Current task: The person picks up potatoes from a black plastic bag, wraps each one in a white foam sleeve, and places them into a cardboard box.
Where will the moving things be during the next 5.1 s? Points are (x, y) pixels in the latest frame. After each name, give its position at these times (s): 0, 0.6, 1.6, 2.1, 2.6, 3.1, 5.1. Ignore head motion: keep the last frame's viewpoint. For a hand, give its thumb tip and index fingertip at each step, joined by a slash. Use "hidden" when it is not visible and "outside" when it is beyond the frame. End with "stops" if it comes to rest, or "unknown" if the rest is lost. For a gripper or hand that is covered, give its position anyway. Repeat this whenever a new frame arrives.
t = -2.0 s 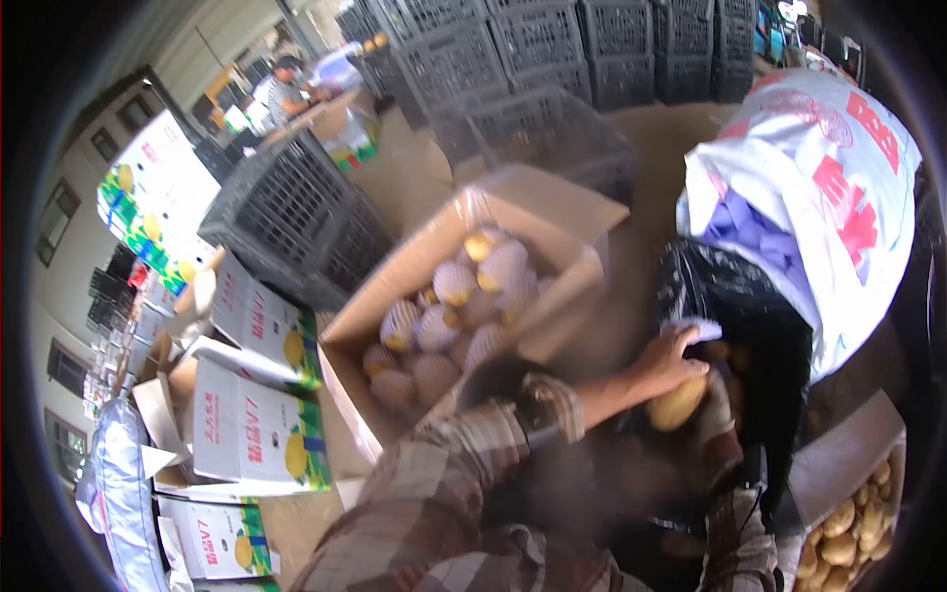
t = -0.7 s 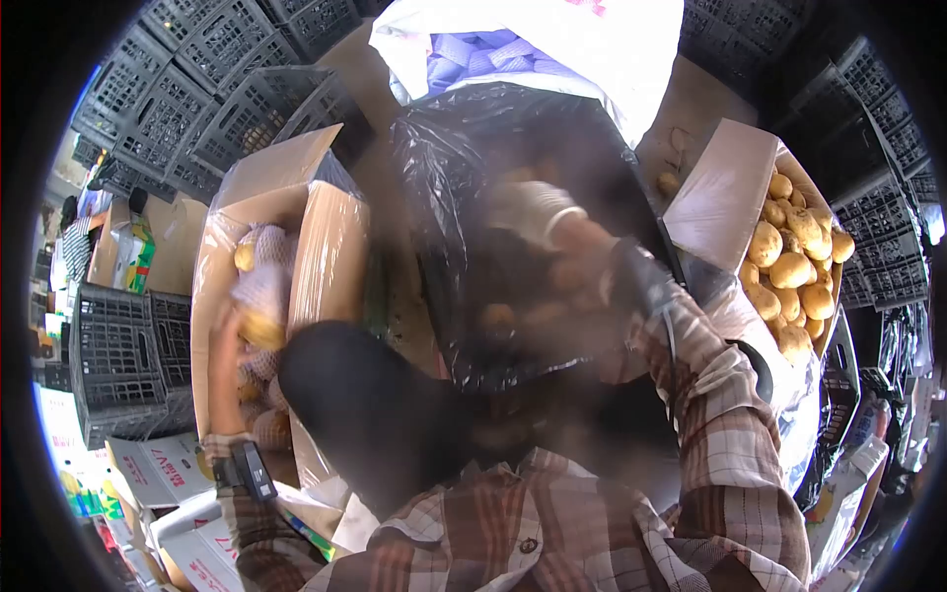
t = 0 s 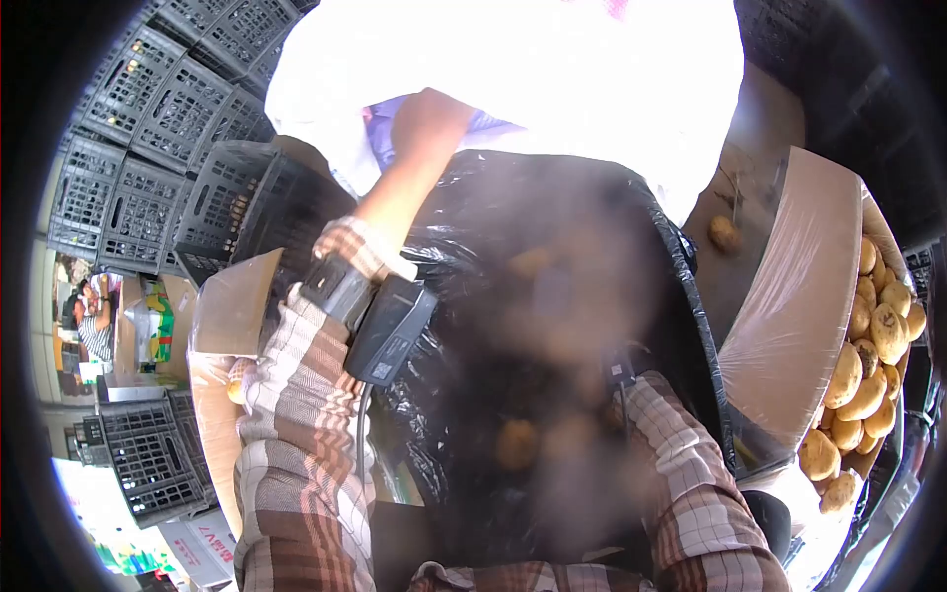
yellow potato: hidden (495, 372) outside (214, 469) hidden hidden (267, 402)
white foam sleeve: hidden (346, 386) (421, 590) (214, 460) hidden hidden (264, 391)
white foam sleeve: hidden hidden hidden hidden hidden (497, 273) outside
left hand: (472, 90)/(457, 94) (353, 392)/(330, 306) outside/(367, 583) (227, 461)/(204, 425) (315, 359)/(316, 335) (480, 258)/(472, 253) (360, 563)/(423, 511)
right hand: (580, 269)/(580, 272) (517, 324)/(481, 314) (421, 527)/(395, 498) (349, 516)/(344, 500) (542, 292)/(560, 277) (535, 317)/(532, 305) (495, 471)/(446, 467)

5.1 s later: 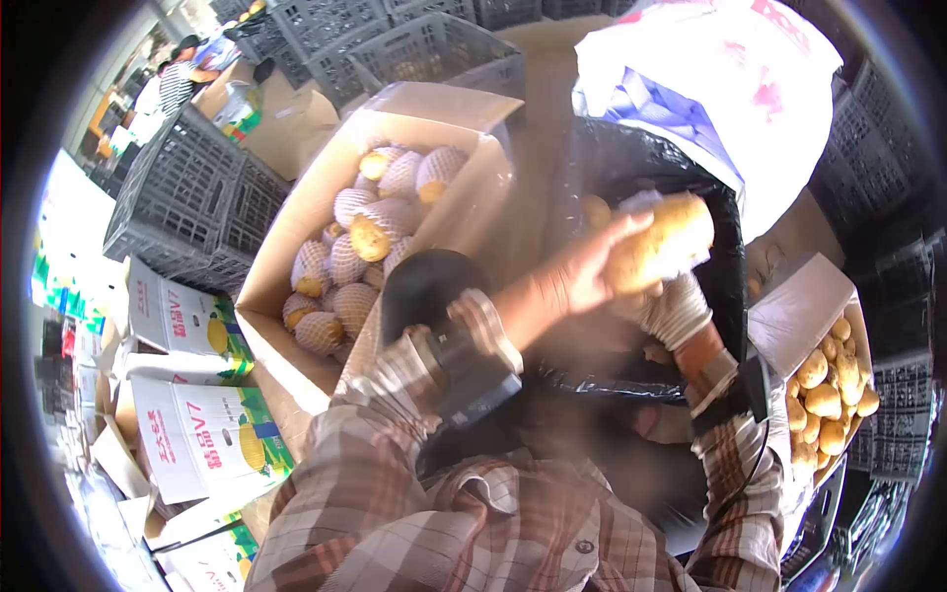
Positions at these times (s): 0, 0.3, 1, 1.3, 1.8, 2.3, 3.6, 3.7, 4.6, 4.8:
yellow potato: (658, 243) (595, 257) hidden hidden hidden (334, 187) stops
white foam sleeve: (641, 204) (673, 235) hidden hidden hidden (343, 177) stops
yellow potato: hidden hidden hidden hidden hidden (664, 231) (379, 168) (392, 168) hidden hidden
white foam sleeve: hidden hidden hidden hidden (607, 87) (617, 182) (380, 165) (393, 169) hidden hidden
yellow potato: hidden hidden hidden hidden hidden hidden hidden (614, 334) (614, 308) (613, 301)
left hand: (642, 212)/(663, 221) (563, 252)/(593, 222) (533, 133)/(539, 124) (644, 106)/(636, 101) (629, 95)/(626, 94) (623, 171)/(616, 167) (402, 159)/(399, 134) (435, 153)/(436, 132) (656, 123)/(642, 119) (645, 103)/(640, 107)
right hand: (678, 240)/(644, 235) (701, 230)/(669, 215) (645, 365)/(641, 359) (641, 361)/(635, 353) (647, 314)/(650, 296) (690, 220)/(684, 210) (619, 330)/(617, 323) (645, 350)/(646, 346) (589, 353)/(585, 346) (610, 318)/(614, 301)

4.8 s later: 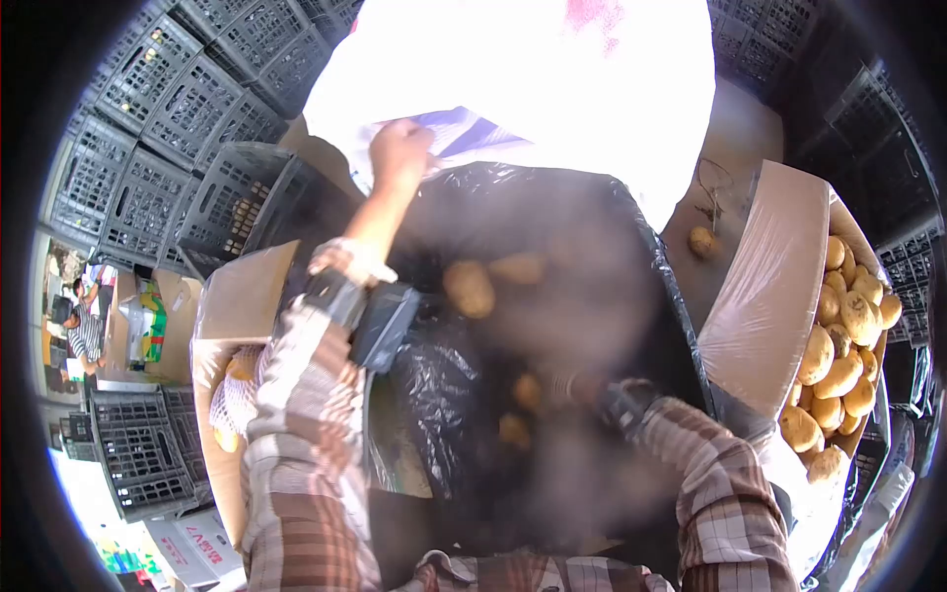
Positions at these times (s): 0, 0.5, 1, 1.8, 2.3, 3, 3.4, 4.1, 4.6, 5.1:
yellow potato: (530, 392) (469, 390) (473, 506) (354, 575) (237, 473) hidden hidden (235, 470) stops
white foam sleeve: hidden (428, 314) (428, 458) (390, 546) (239, 473) hidden hidden (235, 468) stops
yellow potato: (513, 431) (513, 431) (513, 431) (513, 431) (513, 431) (519, 393) (523, 366) outside (259, 519) hidden
white foam sleeve: hidden hidden hidden hidden hidden hidden (370, 183) outside (259, 525) hidden
yellow potato: (469, 289) (469, 289) (469, 289) (469, 289) (469, 289) (469, 289) (469, 289) (461, 304) (453, 320) hidden
left hand: (428, 135)/(429, 142) (439, 393)/(428, 339) (410, 488)/(399, 467) (347, 587)/(324, 529) (233, 485)/(222, 461) (413, 150)/(405, 155) (380, 192)/(380, 182) (349, 556)/(380, 521) (279, 521)/(249, 495) (354, 237)/(356, 229)
right hand: (536, 408)/(536, 376) (495, 365)/(488, 327) (551, 429)/(470, 431) (399, 588)/(385, 555) (529, 369)/(529, 359) (538, 432)/(533, 413) (518, 359)/(526, 331) (441, 500)/(423, 475) (431, 400)/(441, 383) (514, 264)/(512, 245)

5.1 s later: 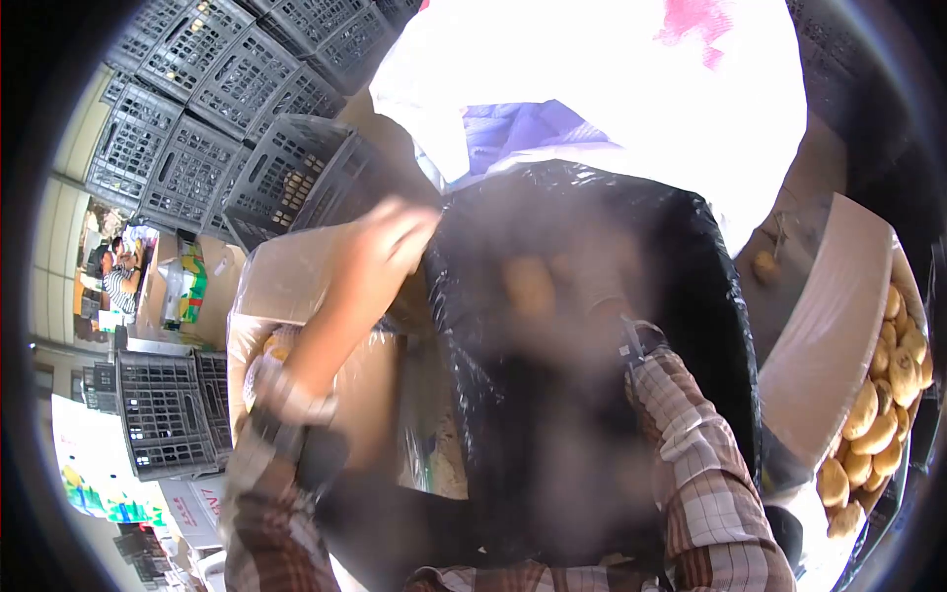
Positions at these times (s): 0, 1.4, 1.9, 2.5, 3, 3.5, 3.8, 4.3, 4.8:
yellow potato: hidden (529, 501) (291, 474) hidden hidden hidden hidden (293, 481) (293, 481)
white foam sleeve: hidden (503, 451) (295, 491) hidden hidden hidden hidden (292, 491) (292, 491)
yellow potato: hidden hidden hidden hidden hidden hidden (583, 313) (521, 493) outside
white foam sleeve: hidden hidden hidden hidden hidden (460, 141) (457, 287) (446, 495) (424, 591)
left hand: (420, 232)/(423, 223) (407, 578)/(472, 543) (267, 542)/(239, 501) (464, 174)/(467, 171) (475, 137)/(463, 140) (434, 160)/(423, 145) (408, 279)/(398, 269) (471, 588)/(450, 502) outside/(351, 580)
right hand: (579, 270)/(579, 250) (530, 483)/(484, 477) (378, 567)/(374, 545) (615, 284)/(606, 271) (612, 297)/(613, 287) (603, 330)/(621, 312) (619, 305)/(594, 288) (596, 528)/(547, 467) outside/(378, 562)

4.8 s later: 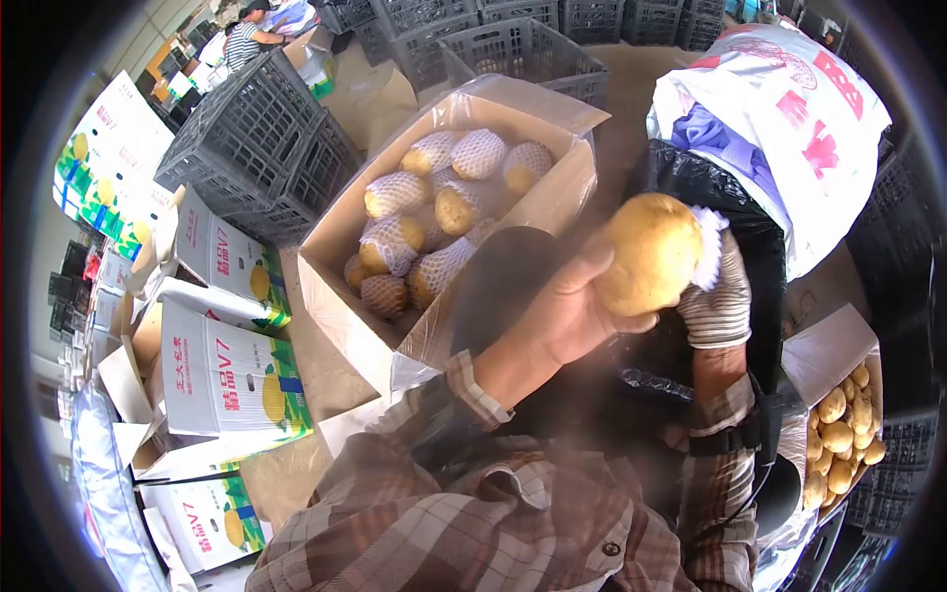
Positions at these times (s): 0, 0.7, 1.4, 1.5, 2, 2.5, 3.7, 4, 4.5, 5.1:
yellow potato: (645, 255) (346, 245) stops
white foam sleeve: (707, 247) (348, 242) stops
long blemished potato: (664, 246) (664, 246) (686, 265) (690, 268) (712, 287) (743, 338) (724, 345) (729, 344) (737, 358) (732, 376)
white foam sleeve: hidden hidden hidden (725, 146) (643, 233) (651, 239) (683, 316) (694, 315) (715, 313) (696, 338)
left hand: (607, 247)/(645, 229) (319, 257)/(328, 242) (734, 154)/(734, 144) (728, 151)/(726, 145) (642, 229)/(624, 210) (637, 220)/(622, 212) (695, 282)/(700, 281) (691, 331)/(704, 321) (693, 319)/(701, 315) (688, 332)/(687, 309)
right hand: (717, 240)/(697, 212) (669, 261)/(672, 256) (646, 256)/(664, 250) (655, 258)/(666, 261) (726, 263)/(713, 259) (772, 342)/(747, 328) (763, 367)/(722, 327) (769, 363)/(736, 327) (780, 384)/(744, 331) (779, 400)/(744, 348)

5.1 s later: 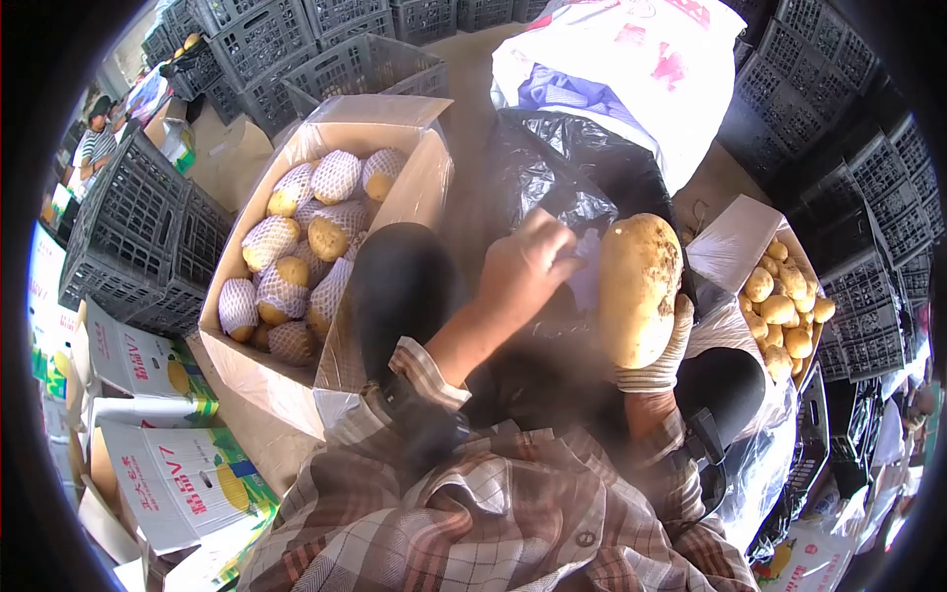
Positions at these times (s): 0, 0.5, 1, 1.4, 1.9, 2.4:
long blemished potato: (639, 290) (648, 239) (545, 246) (398, 157) (302, 153) hidden
white foam sleeve: (586, 268) (549, 204) (528, 204) (385, 170) (297, 155) hidden
black plastic bag: (577, 207) (577, 207) (577, 207) (577, 207) (577, 207) (586, 231)
left hand: (576, 265)/(566, 244) (546, 218)/(554, 212) (480, 219)/(531, 212) (374, 180)/(354, 136) (286, 185)/(296, 151) (522, 195)/(504, 204)
right hand: (696, 294)/(640, 261) (697, 251)/(649, 223) (591, 194)/(540, 195) (412, 236)/(407, 220) (591, 324)/(591, 299) (645, 274)/(641, 269)

